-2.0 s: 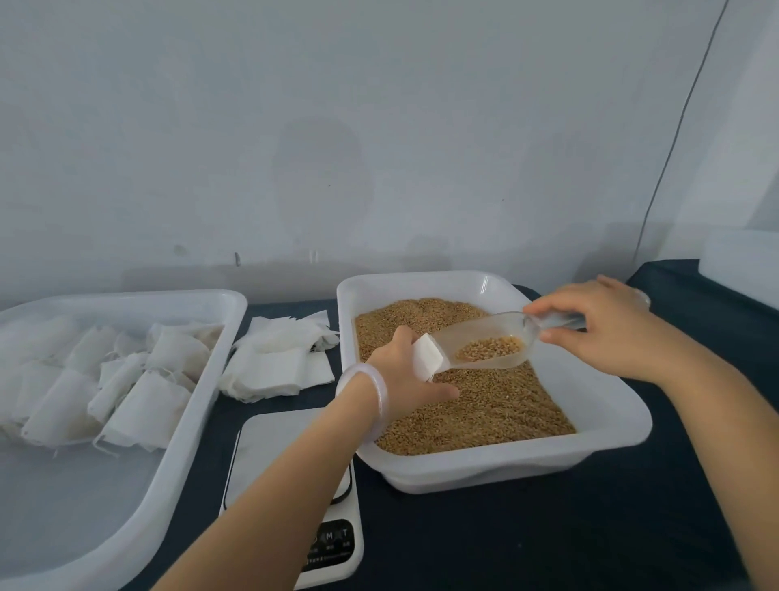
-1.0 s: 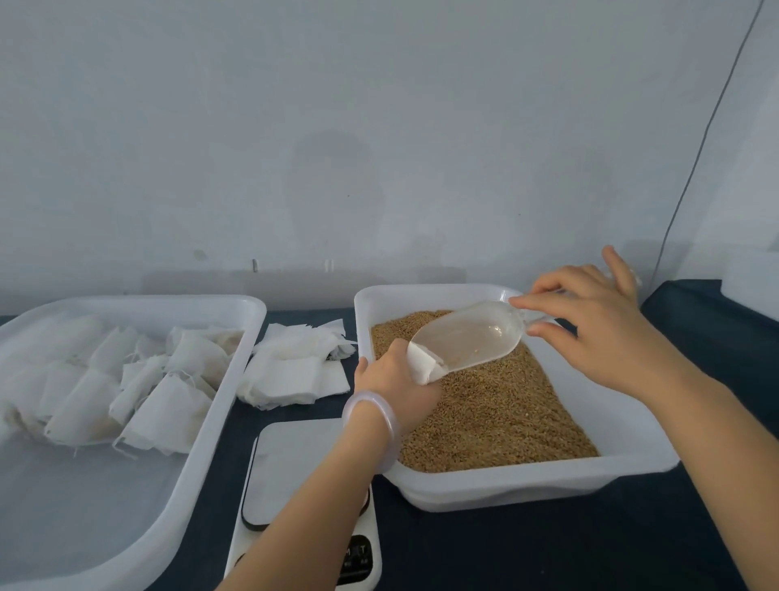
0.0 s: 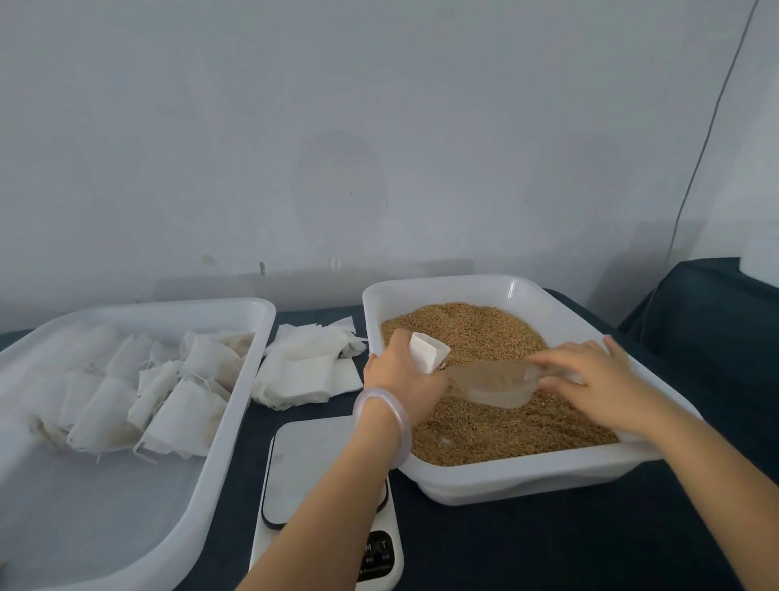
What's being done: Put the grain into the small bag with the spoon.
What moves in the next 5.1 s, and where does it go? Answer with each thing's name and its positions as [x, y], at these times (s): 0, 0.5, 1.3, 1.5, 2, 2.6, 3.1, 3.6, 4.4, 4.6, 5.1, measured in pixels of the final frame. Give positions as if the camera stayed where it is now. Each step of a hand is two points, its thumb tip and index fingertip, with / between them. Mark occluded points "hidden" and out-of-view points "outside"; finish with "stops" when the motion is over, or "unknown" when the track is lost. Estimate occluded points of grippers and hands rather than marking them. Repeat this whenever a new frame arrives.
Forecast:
clear plastic scoop: [505, 381] [509, 324] [495, 311] [531, 343] [511, 368] [516, 325] [500, 311] [498, 312] [490, 390] [488, 393] [483, 396]
small white drawstring bag: [427, 355] [436, 360] [435, 360] [431, 358] [431, 358] [433, 359] [434, 361] [435, 359] [411, 368] [397, 357] [361, 359]
left hand: [435, 378]/[429, 351] [435, 380]/[428, 358] [437, 381]/[430, 356] [433, 378]/[425, 348] [432, 375]/[423, 344] [433, 377]/[426, 353] [437, 376]/[430, 346] [434, 376]/[427, 352] [411, 319]/[432, 335] [402, 309]/[426, 316] [368, 305]/[405, 298]
right hand: [538, 370]/[520, 352] [558, 301]/[536, 284] [540, 284]/[520, 266] [564, 318]/[544, 305] [540, 355]/[522, 337] [558, 310]/[544, 294] [545, 281]/[519, 262] [543, 284]/[520, 264] [515, 388]/[507, 371] [506, 397]/[502, 368] [361, 348]/[348, 340]

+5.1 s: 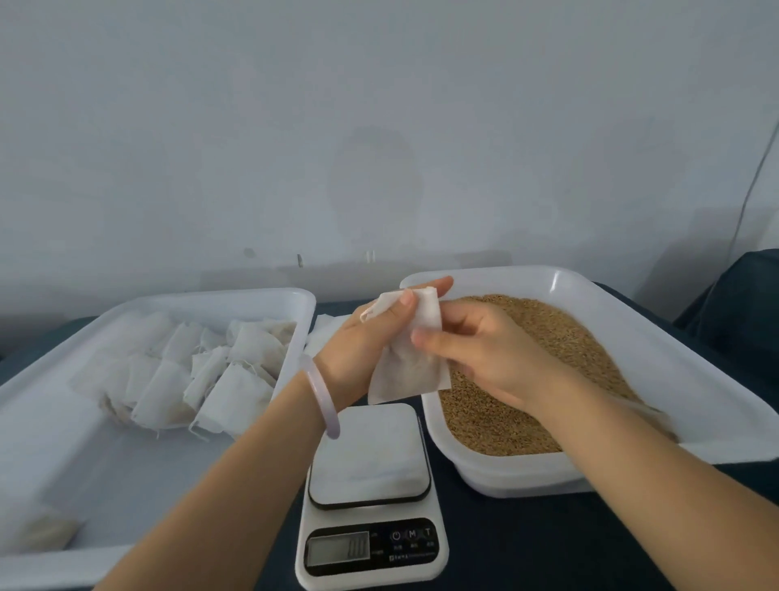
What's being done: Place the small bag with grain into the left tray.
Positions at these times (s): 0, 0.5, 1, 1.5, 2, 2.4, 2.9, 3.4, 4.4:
small white drawstring bag: [408, 346] [376, 366] [356, 411] [364, 421] [365, 422] [359, 415] stops
left hand: [415, 292]/[450, 286] [360, 370]/[357, 373] [356, 411]/[343, 409] [361, 422]/[359, 421] [364, 424]/[365, 410] [354, 400]/[357, 399] [365, 401]/[358, 399] stops
right hand: [409, 335]/[394, 327] [372, 359]/[375, 355] [365, 404]/[398, 395] [367, 420]/[386, 421] [364, 428]/[378, 415] [360, 424]/[378, 397] [364, 419]/[378, 403] stops

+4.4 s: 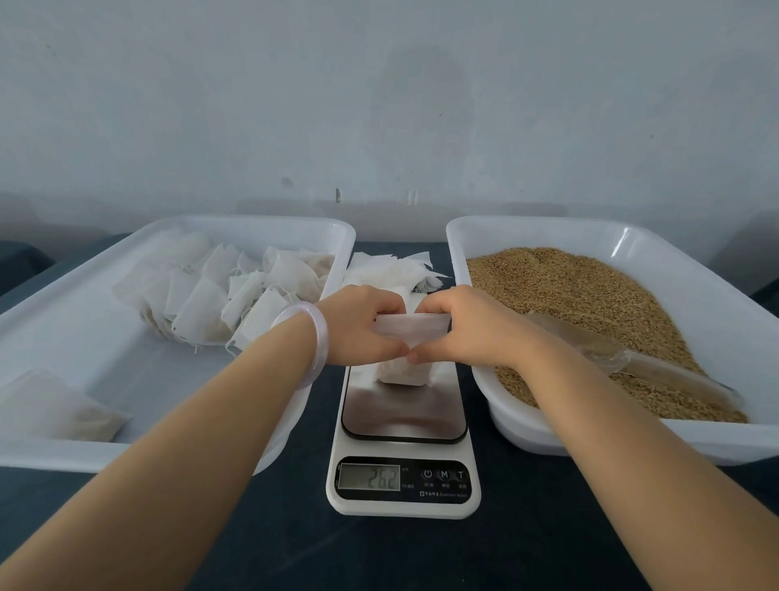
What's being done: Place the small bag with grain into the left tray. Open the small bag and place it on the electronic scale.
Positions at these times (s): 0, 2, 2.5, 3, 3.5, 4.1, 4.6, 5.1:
small white drawstring bag: [407, 347] [286, 344] [260, 324] stops
small white drawstring bag: hidden hidden [374, 303] [386, 298] [428, 272] [412, 317] [413, 337] [414, 343]
left hand: [406, 342]/[398, 337] [281, 291]/[280, 294] [345, 261]/[340, 266] [384, 268]/[376, 276] [408, 268]/[405, 267] [426, 301]/[400, 300] [432, 328]/[417, 304] [431, 337]/[427, 311]
right hand: [402, 361]/[417, 342] [297, 327]/[298, 320] [387, 323]/[389, 312] [394, 255]/[398, 267] [441, 260]/[437, 275] [424, 302]/[431, 302] [423, 289]/[438, 314] [420, 295]/[418, 316]

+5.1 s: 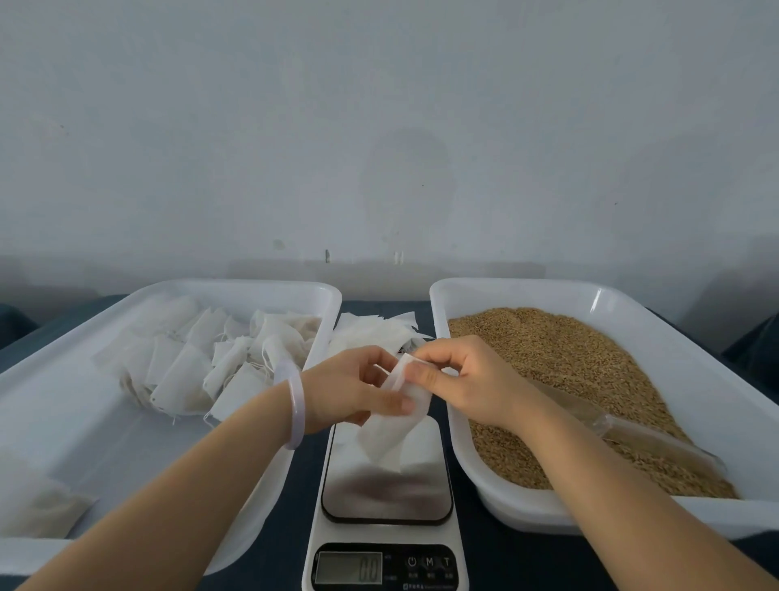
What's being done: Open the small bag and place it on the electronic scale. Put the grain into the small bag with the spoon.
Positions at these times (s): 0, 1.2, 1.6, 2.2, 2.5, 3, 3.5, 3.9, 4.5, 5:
clear plastic scoop: [582, 414] [567, 412] [580, 361] [533, 389] [547, 389] [571, 396] [568, 400] [614, 367] [637, 346] [646, 347]
small white drawstring bag: [396, 414] [384, 393] [387, 392] [387, 398] [384, 397] [434, 362] [440, 364] [502, 357] [512, 346] [519, 365]
left hand: [412, 408]/[409, 379] [415, 378]/[414, 395] [412, 395]/[415, 397] [415, 401]/[416, 394] [415, 402]/[415, 393] [467, 372]/[470, 349] [469, 369]/[474, 342] [517, 383]/[489, 348] [537, 368]/[506, 340] [548, 393]/[509, 346]
right hand: [401, 365]/[399, 388] [615, 429]/[606, 412] [626, 355]/[608, 339] [567, 382]/[552, 362] [583, 380]/[566, 361] [599, 381]/[577, 363] [611, 408]/[592, 388] [671, 379]/[646, 352] [703, 344]/[678, 320] [729, 347]/[704, 320]

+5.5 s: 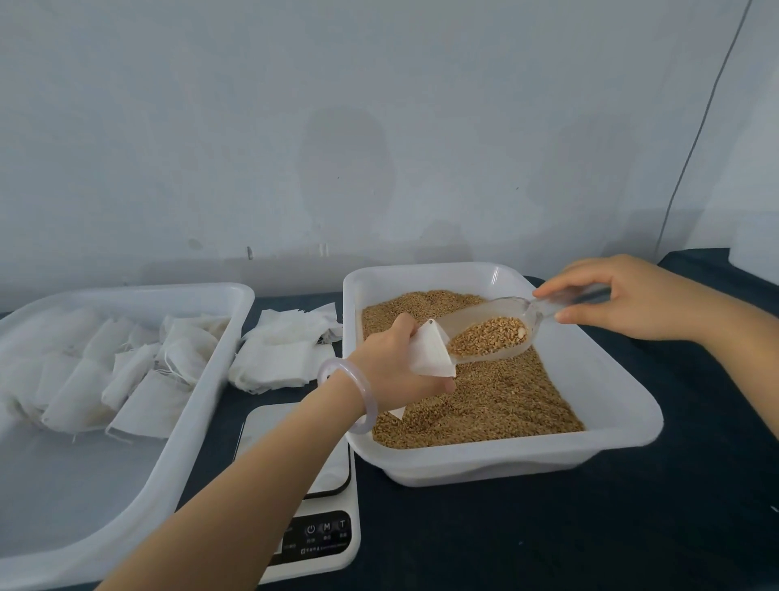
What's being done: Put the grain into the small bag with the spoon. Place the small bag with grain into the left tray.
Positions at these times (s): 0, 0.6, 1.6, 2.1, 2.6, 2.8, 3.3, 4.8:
clear plastic scoop: [497, 328] [493, 335] [489, 334] [485, 336] [494, 319] [477, 342] [445, 377] [437, 380]
small white drawstring bag: [426, 357] [431, 372] [429, 376] [426, 373] [410, 364] [391, 355] [369, 334] [287, 416]
left hand: [455, 379]/[422, 339] [458, 389]/[426, 353] [455, 392]/[427, 355] [453, 388]/[425, 350] [439, 362]/[409, 348] [417, 342]/[403, 333] [383, 298]/[406, 305] [283, 410]/[272, 403]
right hand: [551, 316]/[529, 298] [540, 316]/[518, 300] [534, 311]/[512, 292] [535, 326]/[512, 308] [539, 338]/[527, 317] [515, 347]/[509, 328] [468, 387]/[465, 363] [283, 421]/[318, 408]

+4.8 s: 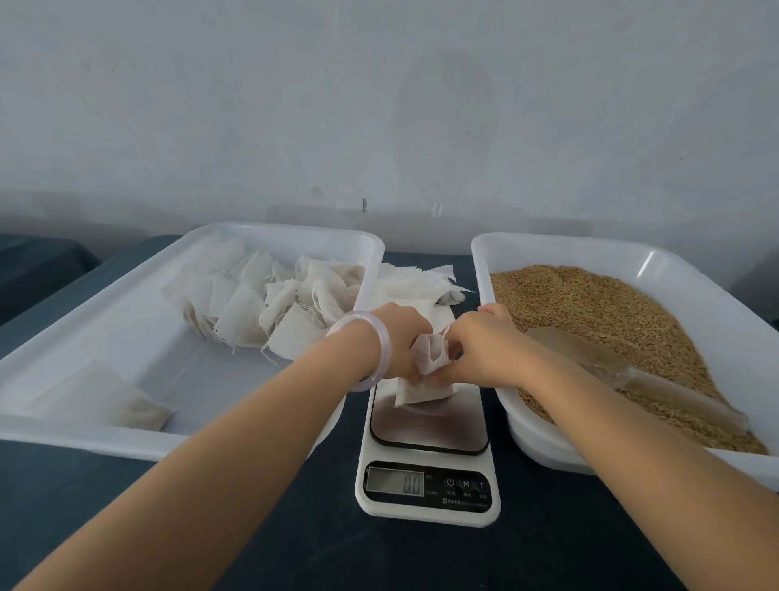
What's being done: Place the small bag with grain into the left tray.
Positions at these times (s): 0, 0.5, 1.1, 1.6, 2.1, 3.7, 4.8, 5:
small white drawstring bag: [426, 369] [429, 374] [430, 361] [431, 362] [432, 362] [433, 346] [324, 355] [325, 357]
left hand: [422, 363]/[412, 354] [427, 370]/[420, 354] [427, 367]/[430, 339] [432, 366]/[435, 333] [433, 368]/[436, 333] [431, 359]/[418, 339] [321, 354]/[325, 348] [321, 349]/[321, 344]
right hand: [420, 373]/[460, 368] [426, 376]/[462, 367] [414, 379]/[456, 352] [414, 379]/[445, 346] [414, 380]/[450, 351] [422, 355]/[443, 355] [324, 334]/[323, 334] [322, 337]/[319, 335]

